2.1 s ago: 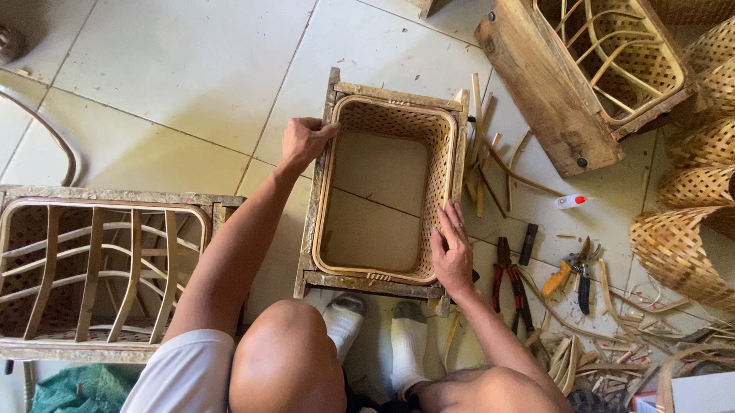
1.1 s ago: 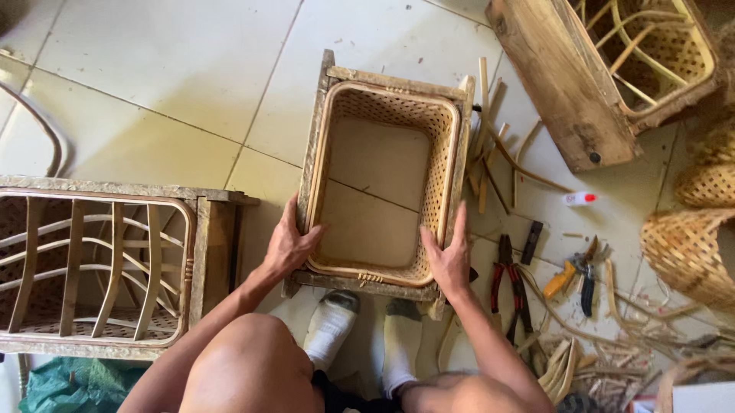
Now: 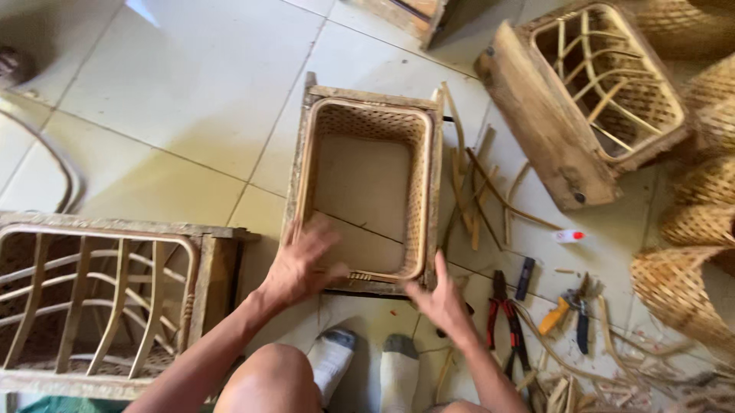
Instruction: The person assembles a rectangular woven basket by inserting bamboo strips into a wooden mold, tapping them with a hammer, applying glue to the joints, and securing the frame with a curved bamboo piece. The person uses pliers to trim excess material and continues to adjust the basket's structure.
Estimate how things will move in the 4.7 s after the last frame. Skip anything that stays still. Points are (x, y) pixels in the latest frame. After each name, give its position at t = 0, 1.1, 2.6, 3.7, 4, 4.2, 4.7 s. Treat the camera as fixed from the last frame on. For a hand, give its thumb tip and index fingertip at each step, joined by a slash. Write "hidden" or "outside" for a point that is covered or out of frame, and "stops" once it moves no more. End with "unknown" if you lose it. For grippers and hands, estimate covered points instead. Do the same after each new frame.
wooden mold with unbraced woven basket: (365, 189) (246, 48) stops
wooden mold with basket braced by thin bamboo strips: (586, 98) (586, 98) (502, 125) (446, 178) (442, 186) (447, 196) (439, 179)
bunch of bamboo offcuts: (482, 189) (468, 202) (544, 367) stops
single curved bamboo strip: hidden hidden hidden hidden (348, 128) (331, 159) (529, 319)
left hand: (339, 273)/(334, 236) (307, 111)/(294, 62) (434, 196)/(433, 188) (366, 146)/(370, 131) (345, 149)/(342, 154) (317, 205)/(316, 202) (428, 289)/(438, 253)
right hand: (410, 288)/(443, 258) (426, 183)/(459, 168) (534, 352)/(549, 364) (468, 314)/(473, 313) (464, 323)/(475, 324) (457, 323)/(473, 319) (434, 368)/(463, 351)

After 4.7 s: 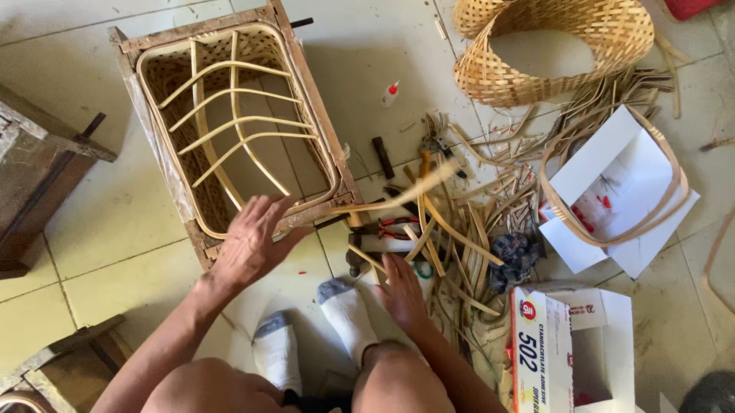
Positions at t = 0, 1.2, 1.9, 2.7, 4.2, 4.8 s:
wooden mold with basket braced by thin bamboo strips: (235, 132) (251, 163) (239, 171) (241, 168) (240, 179) (240, 187)
hammer: (367, 258) (407, 264) (367, 186) (316, 115) (137, 120) (110, 88)
left hand: (304, 233)/(290, 197) (253, 268)/(234, 253) (192, 259)/(169, 243) (191, 251)/(180, 233) (186, 235)/(176, 224) (184, 240)/(175, 227)
right hand: (378, 286)/(388, 256) (399, 240)/(405, 232) (376, 213)/(374, 209) (330, 130)/(330, 117) (163, 132)/(168, 130) (136, 107)/(140, 106)

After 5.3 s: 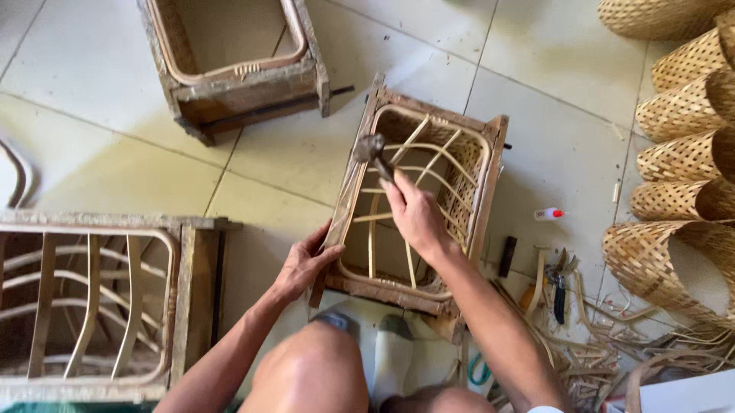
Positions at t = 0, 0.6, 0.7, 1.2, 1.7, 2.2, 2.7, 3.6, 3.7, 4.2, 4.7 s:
hammer: (381, 166) (359, 230) (353, 251) (364, 257) (390, 177) (407, 308) (456, 312) (502, 268) (490, 271) (472, 372) (527, 345)
left hand: (341, 242)/(332, 216) (350, 290)/(324, 234) (350, 290)/(329, 235) (345, 288)/(330, 238) (341, 291)/(326, 244) (353, 295)/(327, 239) (369, 288)/(379, 265) (368, 302)/(372, 272) (364, 289)/(364, 262) (371, 148)/(360, 146) (376, 163)/(358, 157)
right hand: (389, 184)/(385, 163) (369, 253)/(367, 244) (364, 265)/(364, 243) (379, 276)/(377, 255) (396, 197)/(394, 184) (415, 330)/(419, 303) (461, 340)/(469, 318) (497, 291)/(499, 277) (492, 296)/(492, 281) (489, 368)/(481, 363) (521, 359)/(510, 342)

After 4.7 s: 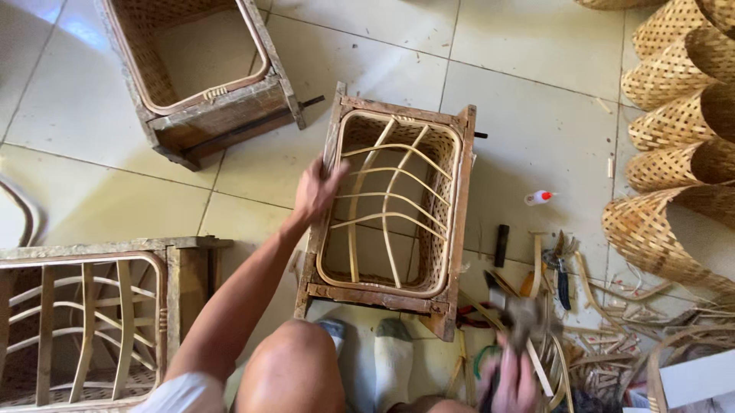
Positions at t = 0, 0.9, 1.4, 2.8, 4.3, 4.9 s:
hammer: (517, 338) (389, 190) (448, 191) (445, 129) (377, 308) (472, 377)
left hand: (345, 171)/(331, 167) (337, 218)/(317, 187) (337, 214)/(318, 187) (326, 308)/(357, 288) (294, 261)/(303, 246) (315, 253)/(306, 241)
right hand: (511, 353)/(500, 337) (384, 190)/(365, 195) (448, 208)/(426, 199) (440, 144)/(433, 150) (388, 329)/(386, 305) (450, 371)/(454, 357)

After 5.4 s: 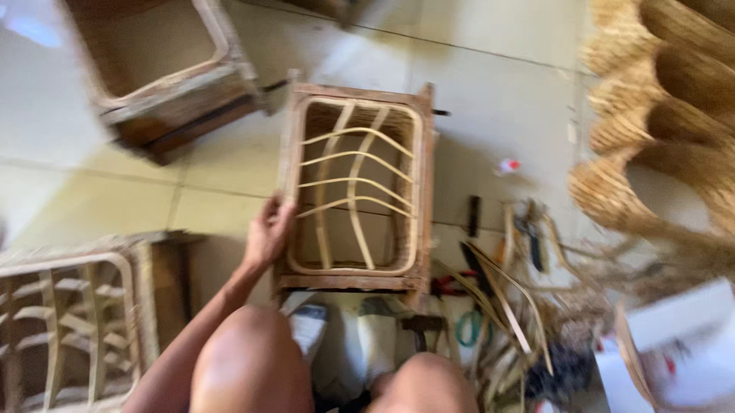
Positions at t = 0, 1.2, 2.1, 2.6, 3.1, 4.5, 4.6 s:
small white glue bottle with red cap: (506, 168) (448, 118) (350, 112) (372, 106) (375, 107) (432, 113) (441, 117)
left hand: (292, 207)/(282, 197) (301, 186)/(279, 174) stops
right hand: (444, 335)/(447, 327) (443, 137)/(453, 122) (361, 132)/(365, 109) (379, 127)/(383, 103) (385, 125)/(387, 105) (436, 130)/(440, 110) (440, 135)/(448, 115)

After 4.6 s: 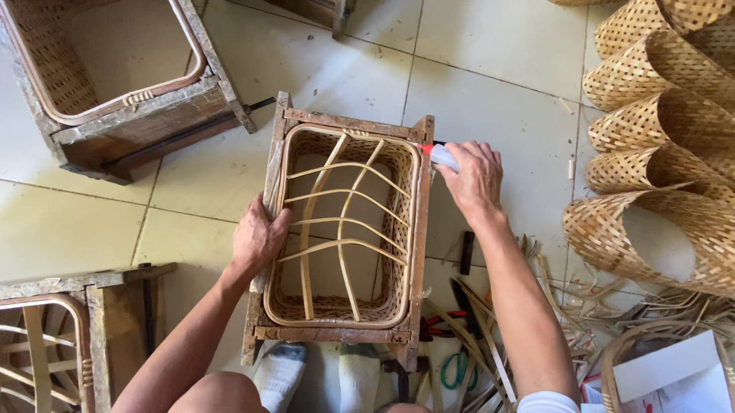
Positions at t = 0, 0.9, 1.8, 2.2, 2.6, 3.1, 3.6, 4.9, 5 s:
small white glue bottle with red cap: (441, 156) (424, 218) (421, 258) (419, 268) (416, 285) (415, 311) (410, 315) (413, 345) (413, 344)
left hand: (287, 211)/(261, 192) (286, 211)/(262, 196) (285, 212)/(261, 199) (282, 214)/(260, 199) (284, 212)/(260, 194) (283, 210)/(260, 196) (279, 208)/(259, 196) (266, 332)/(257, 293) (269, 331)/(260, 294)
right hand: (437, 168)/(447, 149) (426, 218)/(423, 226) (424, 259)/(421, 267) (422, 269)/(418, 274) (417, 284)/(416, 293) (415, 313)/(412, 316) (410, 320)/(409, 325) (414, 358)/(422, 334) (413, 357)/(422, 334)

